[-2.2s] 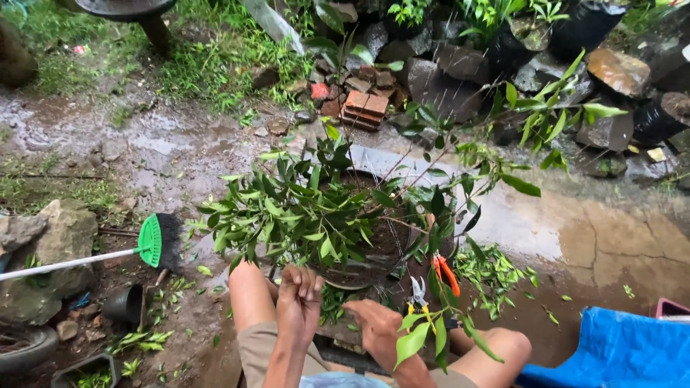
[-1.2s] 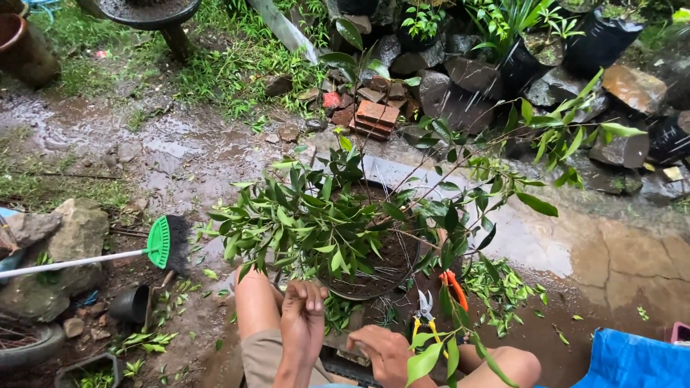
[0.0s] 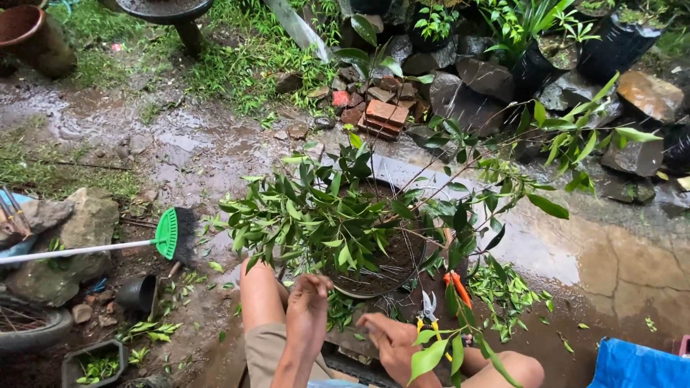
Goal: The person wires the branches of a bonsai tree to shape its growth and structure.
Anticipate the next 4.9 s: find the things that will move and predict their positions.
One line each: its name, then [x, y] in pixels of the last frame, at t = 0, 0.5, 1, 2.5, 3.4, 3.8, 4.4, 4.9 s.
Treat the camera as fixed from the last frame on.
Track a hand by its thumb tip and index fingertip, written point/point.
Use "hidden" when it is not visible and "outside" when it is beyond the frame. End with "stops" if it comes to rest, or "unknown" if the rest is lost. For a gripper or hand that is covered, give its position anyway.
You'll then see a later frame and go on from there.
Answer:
thin silver wire piece: hidden [345, 304] [346, 305] [342, 309] [342, 308] [337, 309] [333, 316] [336, 309]
right hand: [368, 328]/[360, 325] [366, 330]/[355, 321] [360, 323]/[349, 316] [360, 337]/[351, 321] [357, 335]/[346, 320] [356, 338]/[346, 318] [351, 340]/[339, 327] [355, 333]/[345, 317]

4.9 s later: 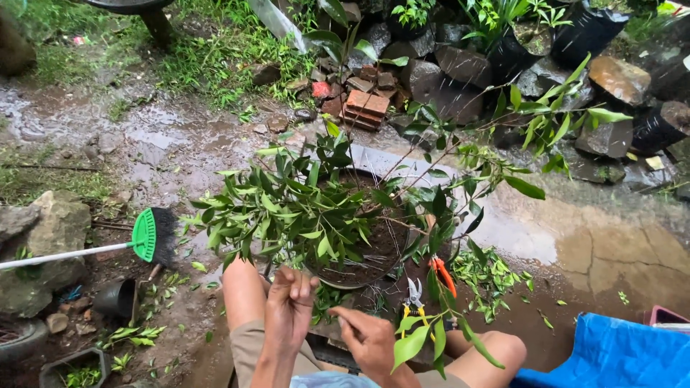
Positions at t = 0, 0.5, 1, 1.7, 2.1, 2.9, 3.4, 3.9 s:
left hand: [290, 273]/[288, 276] [268, 263]/[269, 269] [250, 264]/[254, 264] [296, 283]/[308, 275] [262, 269]/[274, 262] [235, 259]/[243, 259] [287, 272]/[309, 268] [280, 268]/[302, 265]
right hand: [342, 325]/[332, 310] [350, 321]/[335, 310] [357, 326]/[343, 320] [351, 320]/[339, 320] [339, 329]/[328, 320] [365, 336]/[351, 325] [340, 315]/[333, 303] [351, 324]/[340, 309]

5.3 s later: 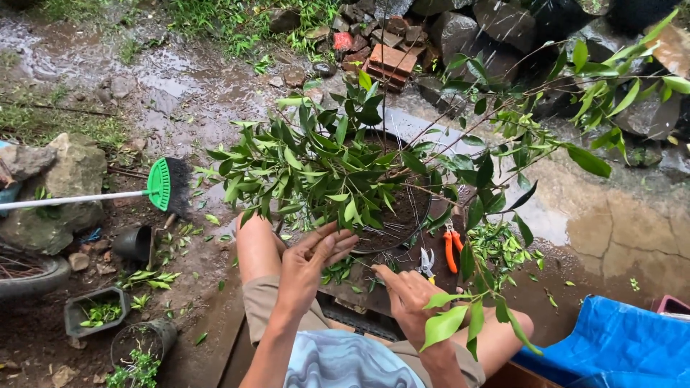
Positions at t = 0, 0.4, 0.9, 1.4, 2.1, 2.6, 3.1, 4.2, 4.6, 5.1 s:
left hand: [331, 241]/[336, 225] [314, 233]/[330, 228] [313, 234]/[325, 225] [315, 235]/[322, 230] [313, 233]/[317, 231] [297, 228]/[305, 224] [335, 246]/[346, 248] [297, 235]/[314, 243] [320, 240]/[335, 241] [304, 236]/[318, 238]
right hand: [390, 280]/[377, 265] [389, 280]/[376, 265] [384, 282]/[372, 268] [379, 283]/[371, 272] [384, 277]/[376, 267] [387, 272]/[382, 259] [389, 268]/[383, 259] [395, 270]/[384, 260] [392, 269]/[379, 251] [387, 264]/[384, 251]

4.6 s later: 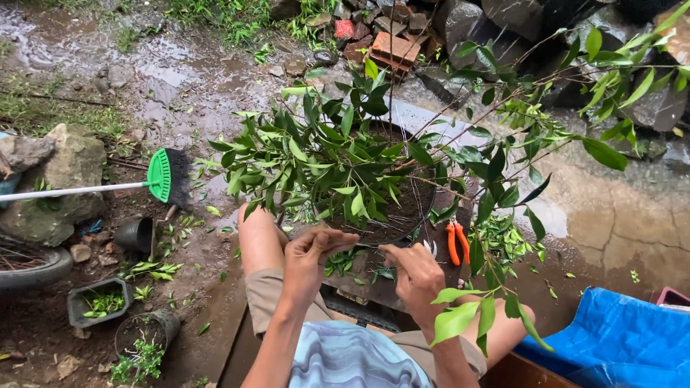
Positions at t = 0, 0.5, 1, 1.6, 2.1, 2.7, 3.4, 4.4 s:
left hand: [323, 234]/[339, 235] [307, 230]/[322, 232] [307, 227]/[321, 225] [353, 253]/[359, 247] [347, 249]/[351, 247] [343, 246]/[347, 239] [310, 229]/[320, 221] [271, 213]/[277, 214]
right hand: [397, 263]/[383, 245] [391, 258]/[388, 244] [392, 259]/[388, 249] [386, 266]/[376, 256] [386, 264]/[376, 256] [391, 261]/[381, 248] [385, 270]/[381, 261] [368, 287]/[353, 269]

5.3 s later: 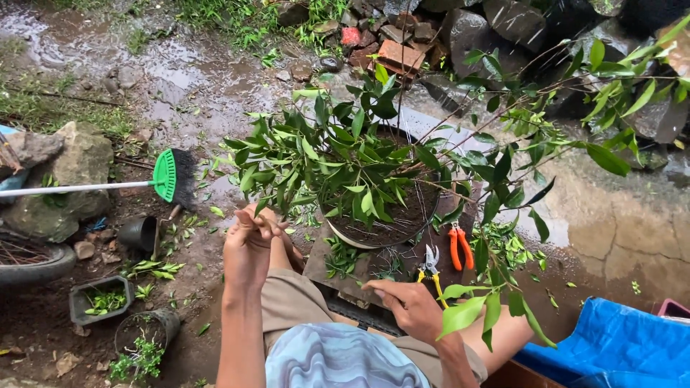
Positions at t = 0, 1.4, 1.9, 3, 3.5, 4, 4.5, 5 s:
left hand: [242, 210]/[258, 221] [295, 232]/[311, 229] [323, 246]/[339, 252] [319, 246]/[335, 251] [314, 246]/[330, 253] [321, 248]/[334, 255] [334, 251]/[345, 261] [369, 277]/[365, 271]
right hand: [384, 299]/[368, 288] [485, 344]/[474, 340] [487, 319]/[485, 310] [442, 235]/[442, 231] [435, 228]/[440, 234] [457, 235]/[447, 241] [372, 254]/[386, 256] [369, 259]/[373, 261]

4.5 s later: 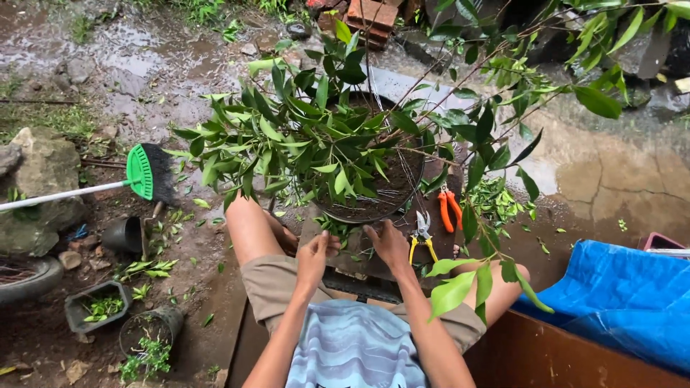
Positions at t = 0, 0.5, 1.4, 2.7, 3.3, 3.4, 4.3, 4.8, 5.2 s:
bent thin silver wire piece: hidden [366, 240] [380, 235] [381, 260] [383, 259] [380, 256] [378, 267] [362, 250] [366, 243]
left hand: [324, 232]/[338, 239] [364, 252]/[361, 246] [368, 242]/[373, 241] [373, 246]/[371, 236] [380, 250]/[381, 235] [379, 247]/[380, 234] [362, 239]/[368, 242] [354, 237]/[358, 242] [360, 238]/[362, 232]
right hand: [366, 229]/[381, 229] [363, 234]/[368, 236] [401, 235]/[396, 232] [393, 241]/[390, 237] [397, 237]/[390, 233] [392, 240]/[385, 236] [377, 244]/[371, 244] [372, 246]/[366, 249] [374, 236]/[370, 236]

